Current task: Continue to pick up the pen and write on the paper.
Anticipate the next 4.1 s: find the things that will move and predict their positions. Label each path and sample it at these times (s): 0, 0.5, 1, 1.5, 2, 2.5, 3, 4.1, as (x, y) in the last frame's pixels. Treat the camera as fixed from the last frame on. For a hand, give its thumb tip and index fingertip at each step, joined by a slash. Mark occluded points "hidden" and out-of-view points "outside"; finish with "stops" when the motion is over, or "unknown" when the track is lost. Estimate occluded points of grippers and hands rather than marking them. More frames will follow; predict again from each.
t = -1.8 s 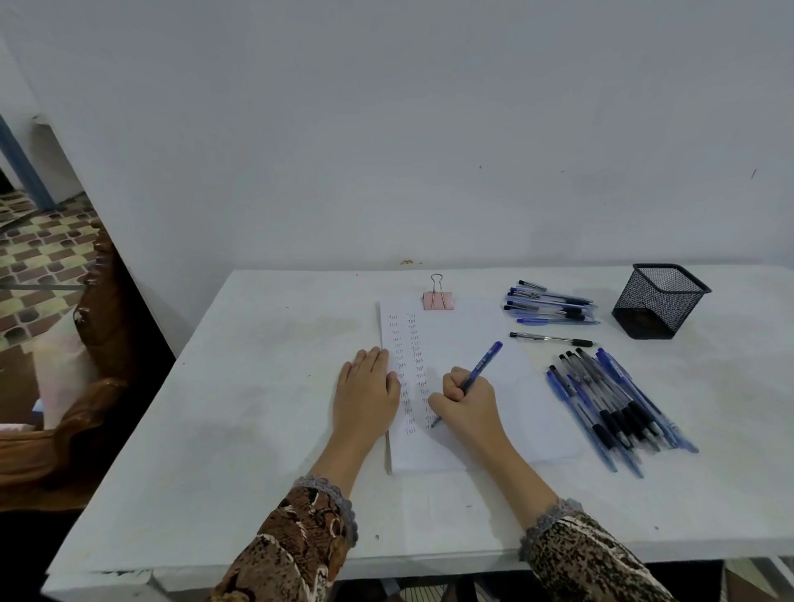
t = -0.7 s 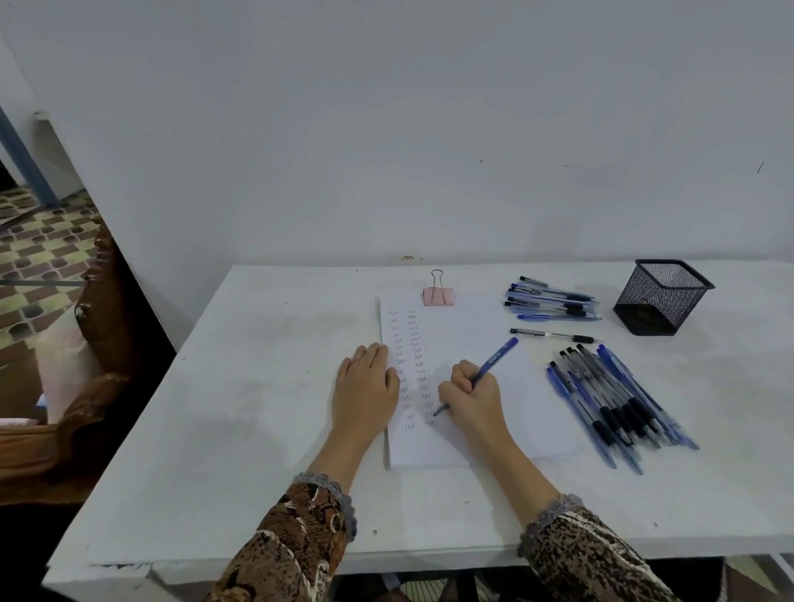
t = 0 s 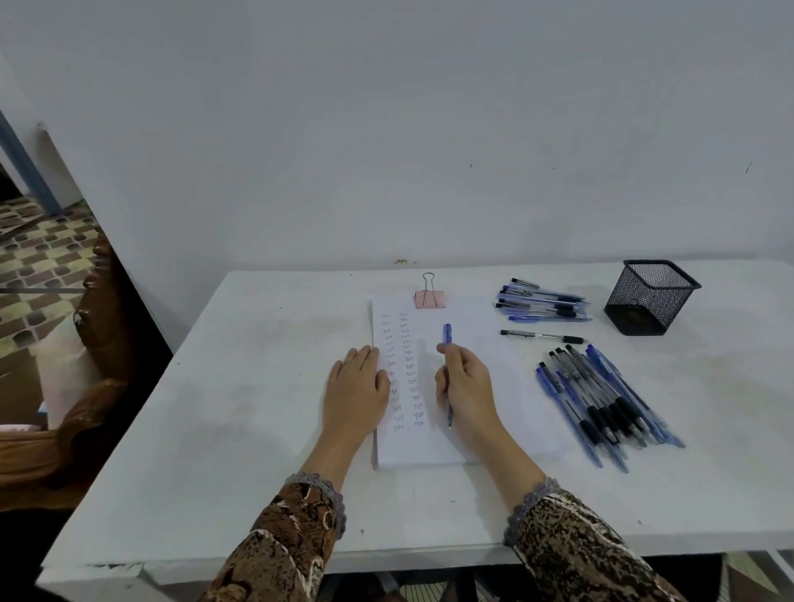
blue ballpoint pen: (449, 375) (463, 366) hidden hidden hidden hidden hidden hidden
clear pen with black grip: (545, 335) (545, 335) (545, 335) (545, 335) (516, 346) (482, 359) (475, 364) (459, 392)
right hand: (448, 345)/(433, 349) (460, 340)/(444, 349) (565, 362)/(575, 362) (563, 334)/(567, 333) (532, 302)/(522, 294) (524, 329)/(498, 362) (493, 332)/(462, 334) (424, 411)/(456, 408)

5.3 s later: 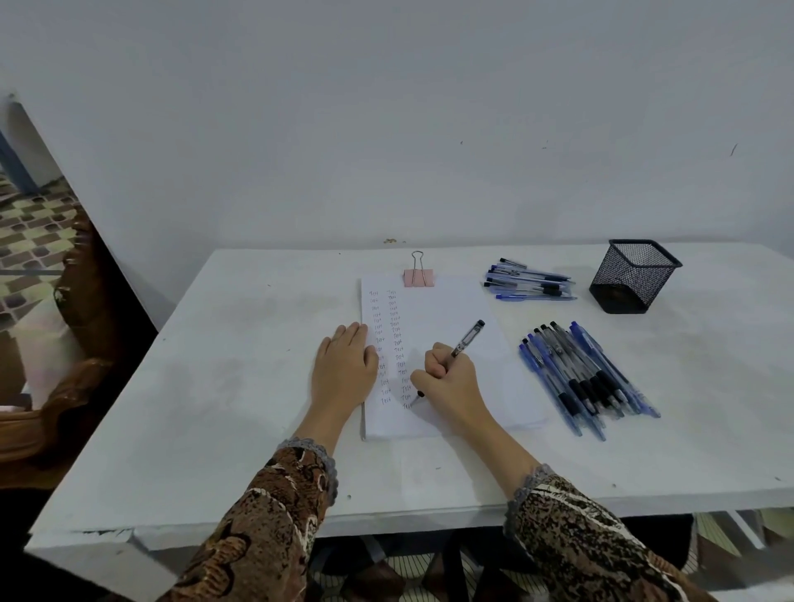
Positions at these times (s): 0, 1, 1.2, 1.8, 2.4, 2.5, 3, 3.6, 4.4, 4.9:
clear pen with black grip: (449, 361) (457, 335) (546, 309) (614, 372) hidden hidden hidden hidden hidden hidden
blue retractable pen: (535, 298) (535, 298) (535, 298) (535, 298) (523, 297) (522, 305) (499, 251) (458, 348) (460, 374) (442, 375)
right hand: (419, 378)/(447, 376) (455, 313)/(443, 322) (525, 299)/(529, 293) (601, 336)/(606, 347) (538, 305)/(525, 290) (536, 302)/(526, 292) (491, 238)/(479, 241) (499, 329)/(478, 355) (416, 385)/(439, 388) (414, 394)/(436, 394)

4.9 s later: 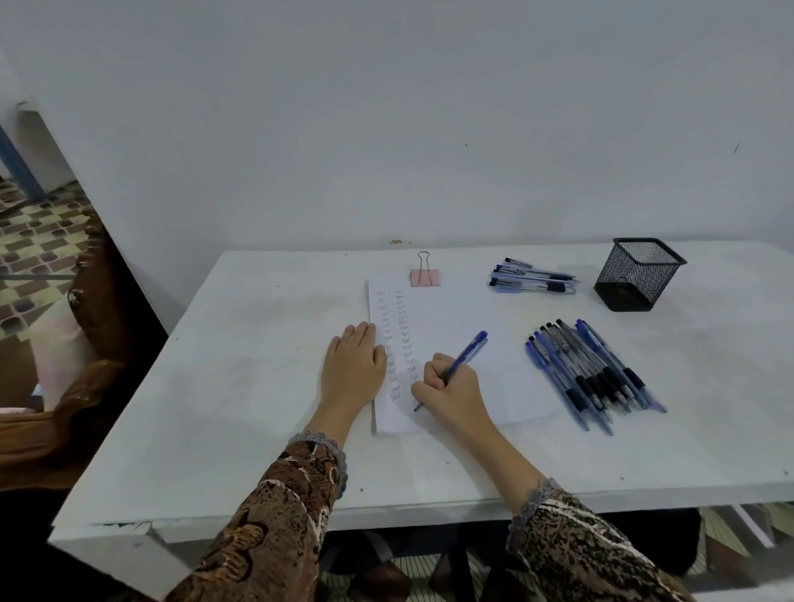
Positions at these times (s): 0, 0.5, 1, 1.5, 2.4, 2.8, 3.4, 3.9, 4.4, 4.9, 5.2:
blue retractable pen: (452, 370) (453, 368) (456, 368) (455, 368) (456, 366) (480, 358) (497, 328) (495, 334) (633, 346) hidden hidden
right hand: (423, 389)/(446, 389) (423, 389)/(448, 387) (427, 385)/(448, 386) (425, 384)/(447, 385) (431, 383)/(451, 385) (438, 360)/(472, 370) (493, 307)/(471, 315) (478, 315)/(473, 338) (605, 324)/(618, 339) (588, 296)/(587, 306) (533, 284)/(523, 281)

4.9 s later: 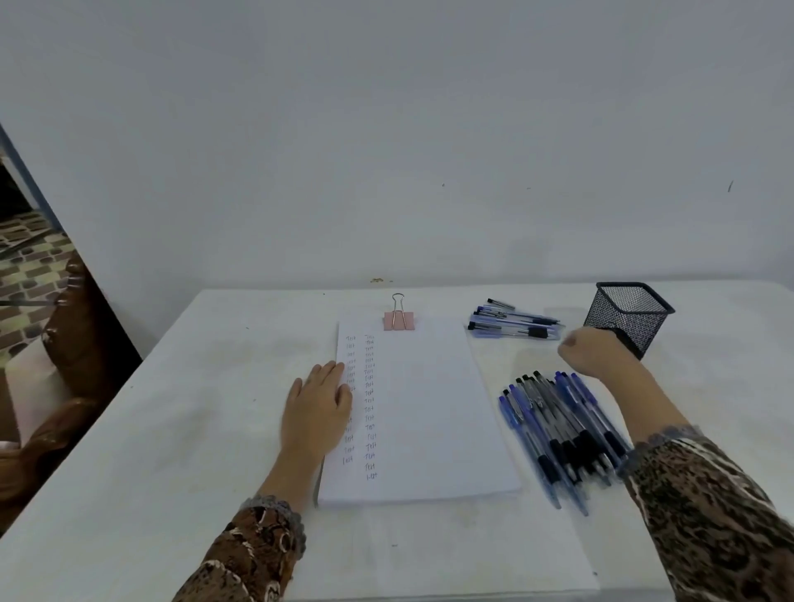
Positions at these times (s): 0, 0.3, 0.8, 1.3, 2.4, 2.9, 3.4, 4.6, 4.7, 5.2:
black retractable pen: hidden hidden (512, 295) (455, 371) (426, 302) (411, 309) (412, 308) (428, 308) (430, 310) (408, 338)
left hand: (339, 381)/(338, 356) (340, 380)/(339, 355) (341, 381)/(338, 355) (341, 380)/(339, 354) (341, 364)/(340, 340) stops
right hand: (569, 345)/(570, 355) (512, 330)/(503, 326) (503, 286)/(493, 287) (501, 348)/(480, 374) (394, 319)/(415, 305) (391, 322)/(405, 307) (389, 324)/(405, 313) (399, 315)/(418, 313) (416, 294)/(425, 310) (411, 322)/(399, 341)

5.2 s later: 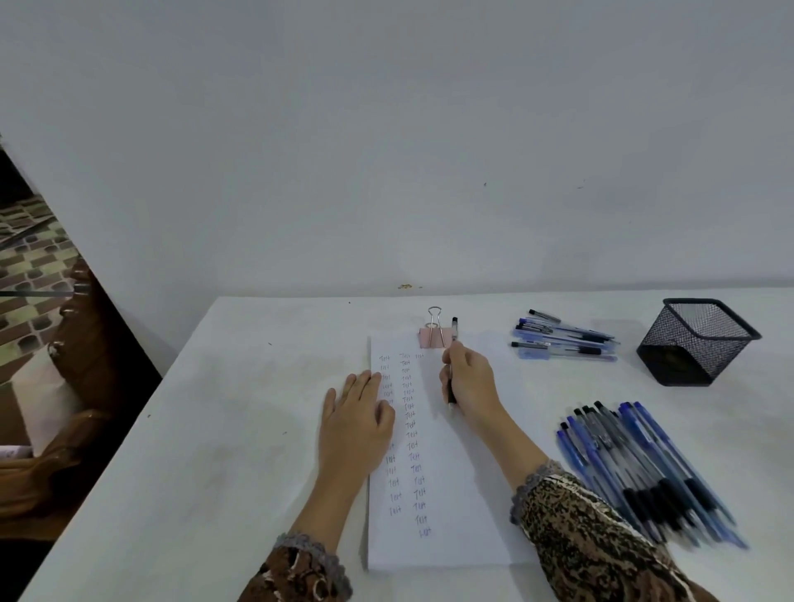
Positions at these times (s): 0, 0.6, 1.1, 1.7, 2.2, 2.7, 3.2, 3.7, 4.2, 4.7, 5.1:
black retractable pen: (453, 362) (604, 441) hidden hidden hidden hidden hidden hidden hidden hidden hidden
thin pen with light blue end: hidden hidden hidden (558, 331) (468, 448) (444, 453) (469, 288) (463, 318) (453, 334) stops
translucent blue pen cap: hidden hidden hidden (538, 326) (406, 448) stops
right hand: (455, 343)/(443, 367) (601, 437)/(601, 433) (589, 351)/(585, 357) (552, 330)/(556, 330) (423, 437)/(404, 431) (445, 455)/(455, 439) (476, 312)/(486, 309) (434, 328)/(443, 322) (426, 341)/(444, 347) stops

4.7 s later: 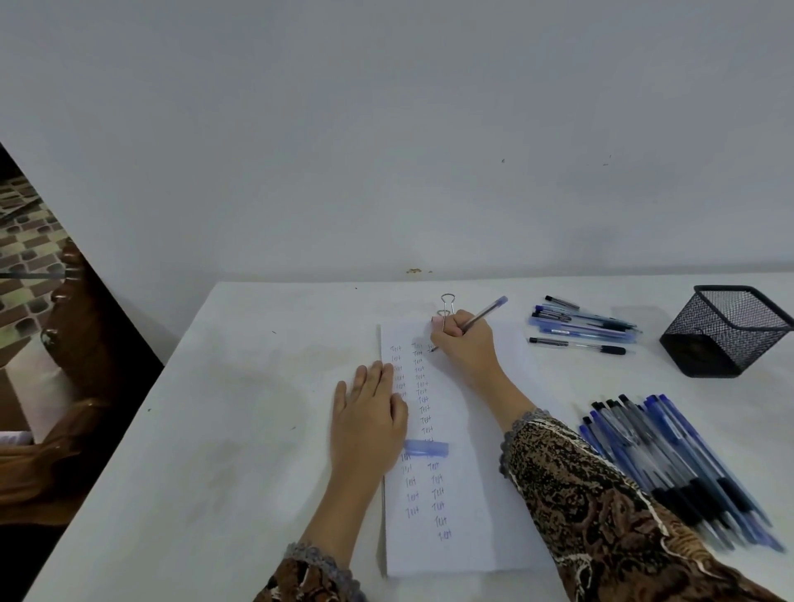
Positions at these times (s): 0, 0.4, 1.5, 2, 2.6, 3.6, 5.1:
thin pen with light blue end: (469, 324) (470, 323) (509, 334) (524, 411) (498, 425) (608, 395) hidden
translucent blue pen cap: (427, 448) (427, 448) (427, 448) (433, 430) (443, 433) (572, 360) hidden
left hand: (392, 387)/(385, 353) (392, 387)/(385, 352) (420, 410)/(425, 389) (443, 435)/(443, 419) (443, 435)/(452, 429) (406, 414)/(378, 375) (400, 411)/(385, 380)
right hand: (438, 330)/(461, 337) (439, 331)/(462, 336) (471, 337)/(502, 343) (487, 385)/(502, 421) (458, 416)/(461, 442) (620, 395)/(606, 387) (628, 420)/(641, 386)

